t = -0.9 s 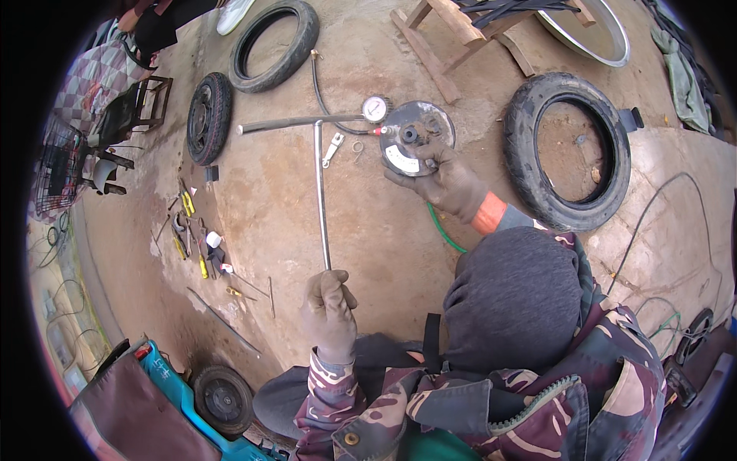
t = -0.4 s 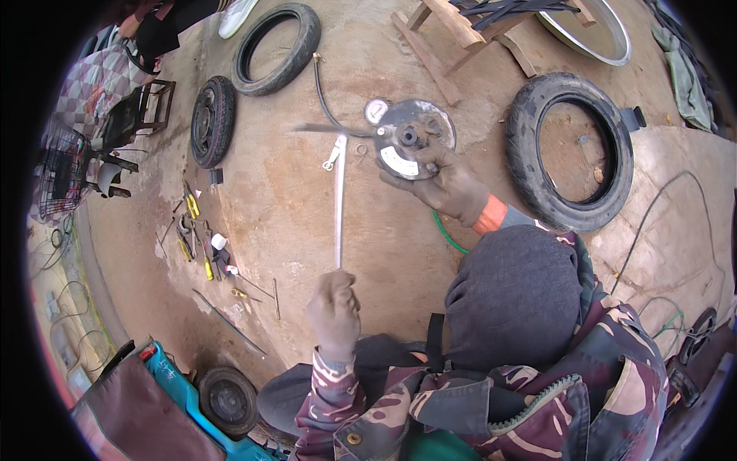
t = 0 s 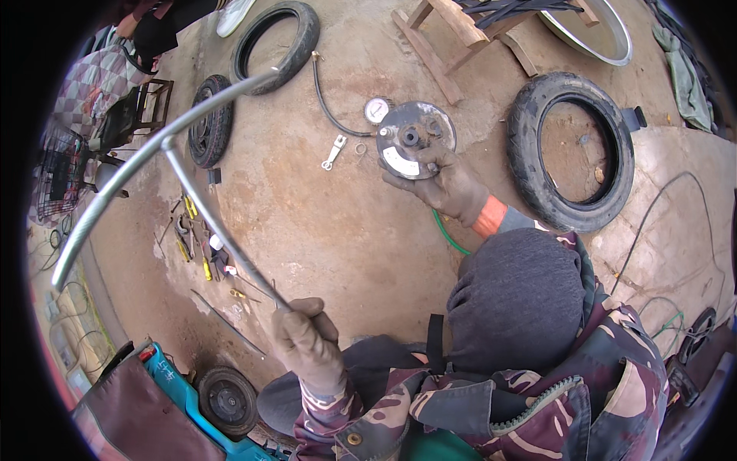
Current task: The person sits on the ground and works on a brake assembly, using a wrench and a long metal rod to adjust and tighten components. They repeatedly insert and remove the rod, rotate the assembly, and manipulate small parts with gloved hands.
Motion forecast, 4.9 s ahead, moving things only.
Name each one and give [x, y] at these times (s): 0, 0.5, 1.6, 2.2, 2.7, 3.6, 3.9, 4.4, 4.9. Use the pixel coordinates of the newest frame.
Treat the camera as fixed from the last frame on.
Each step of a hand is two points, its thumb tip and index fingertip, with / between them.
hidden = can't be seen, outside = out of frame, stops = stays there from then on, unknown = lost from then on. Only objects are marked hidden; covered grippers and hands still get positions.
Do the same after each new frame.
metal T-handle socket wrench: [207, 213] [350, 196] [349, 194] [357, 196] [324, 190] [375, 260] stops
round drum brake plate: [416, 141] [417, 146] [417, 152] [414, 149] [415, 159] [439, 142] [420, 182] [401, 199] [425, 215]
small metal brake cam pin: hidden hidden hidden hidden hidden [346, 232] [340, 246] [324, 228] [374, 186]
left hand: [302, 306]/[328, 299] [339, 285]/[354, 287] [347, 283]/[358, 288] [349, 284]/[361, 287] [339, 280]/[355, 285] [363, 268]/[360, 277] [351, 239]/[344, 248] [326, 228]/[321, 221] [355, 178]/[357, 178]
right hand: [418, 153]/[397, 134] [421, 159]/[402, 139] [420, 160]/[401, 145] [417, 164]/[398, 150] [416, 168]/[401, 156] [442, 183]/[430, 172] [423, 207]/[410, 188] [423, 209]/[402, 188] [401, 208]/[394, 187]

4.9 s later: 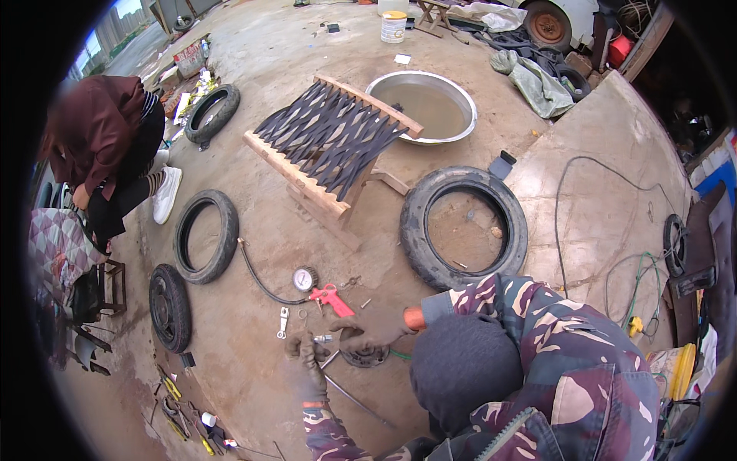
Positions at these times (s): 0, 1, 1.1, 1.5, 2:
left hand: [306, 338]/[308, 337] outside/[582, 460] unknown
right hand: [349, 348]/[339, 334] [592, 458]/[551, 439] [687, 397]/[627, 415] unknown

